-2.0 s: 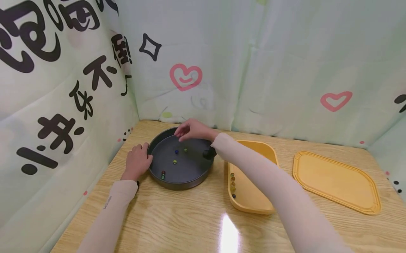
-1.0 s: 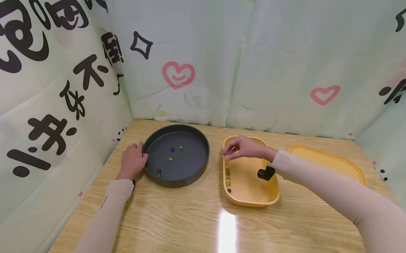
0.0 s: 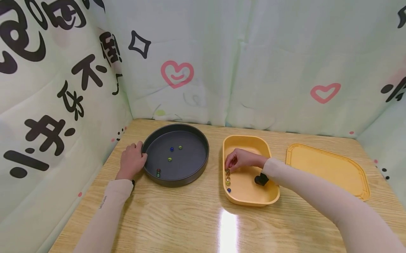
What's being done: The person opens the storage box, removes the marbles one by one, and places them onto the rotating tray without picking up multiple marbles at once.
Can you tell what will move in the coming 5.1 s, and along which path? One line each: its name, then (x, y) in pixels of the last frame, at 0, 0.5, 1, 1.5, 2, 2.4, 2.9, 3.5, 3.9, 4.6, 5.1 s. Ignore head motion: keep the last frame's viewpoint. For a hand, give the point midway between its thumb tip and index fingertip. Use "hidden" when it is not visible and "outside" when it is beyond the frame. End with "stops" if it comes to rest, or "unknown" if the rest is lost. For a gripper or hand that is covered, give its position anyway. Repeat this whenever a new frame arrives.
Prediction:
clear greenish glass marble: (228, 171) (228, 171) (228, 170) (229, 161) (231, 146) (219, 135) (195, 129) (174, 131) (172, 134) (176, 142) (176, 142)
right hand: (233, 169) (233, 172) (233, 169) (235, 161) (234, 146) (223, 136) (200, 130) (180, 131) (178, 134) (181, 141) (182, 142)

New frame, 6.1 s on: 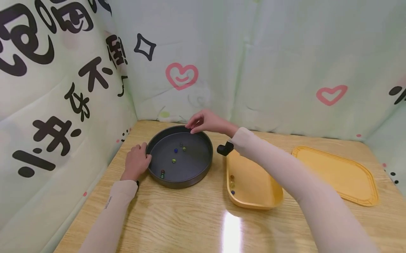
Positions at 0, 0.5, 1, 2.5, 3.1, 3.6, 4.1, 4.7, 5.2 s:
amber-tinted glass marble: (232, 177) (232, 177) (232, 177) (233, 179) (234, 176) (237, 162) (234, 143) (205, 133) (181, 134)
right hand: (195, 131) (229, 152) (240, 171) (237, 179) (238, 174) (241, 162) (238, 142) (211, 133) (188, 134)

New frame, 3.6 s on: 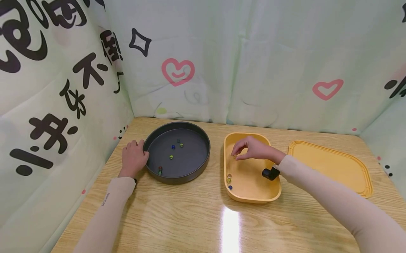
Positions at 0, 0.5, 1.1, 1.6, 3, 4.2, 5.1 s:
amber-tinted glass marble: (235, 157) (231, 138) (201, 129) (177, 131) (168, 138) (161, 148) (161, 148)
right hand: (238, 157) (235, 138) (208, 129) (185, 130) (176, 139) (183, 127) (230, 156)

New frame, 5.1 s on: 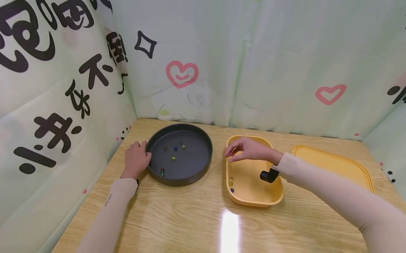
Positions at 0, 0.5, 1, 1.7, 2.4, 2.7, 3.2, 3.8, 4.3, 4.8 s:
clear glass marble: (232, 179) (232, 179) (232, 180) (232, 180) (234, 176) (235, 170) (237, 152) (218, 133) (194, 127) (182, 130)
right hand: (232, 159) (237, 174) (236, 180) (236, 182) (237, 176) (239, 171) (239, 153) (222, 134) (199, 128) (187, 130)

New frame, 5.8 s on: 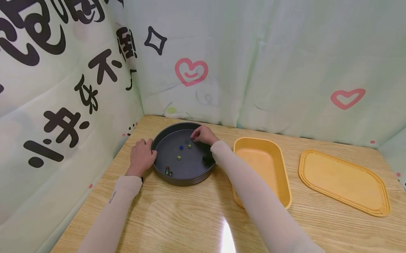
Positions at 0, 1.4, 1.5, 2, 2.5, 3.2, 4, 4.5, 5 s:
yellow swirl glass marble: (237, 188) (237, 188) (237, 188) (237, 188) (237, 188) (237, 188) (238, 189) (240, 184) (244, 171)
right hand: (199, 139) (224, 141) (230, 147) (240, 173) (243, 180) (242, 186) (242, 190) (242, 185) (246, 172)

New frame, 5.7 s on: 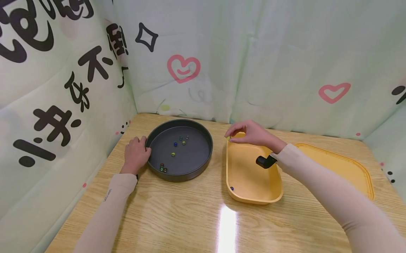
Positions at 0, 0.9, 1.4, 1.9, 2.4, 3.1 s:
yellow swirl glass marble: (229, 138) (188, 134) (178, 141) (179, 149) (181, 153) (180, 154)
right hand: (232, 140) (194, 135) (184, 141) (184, 148) (187, 152) (188, 142)

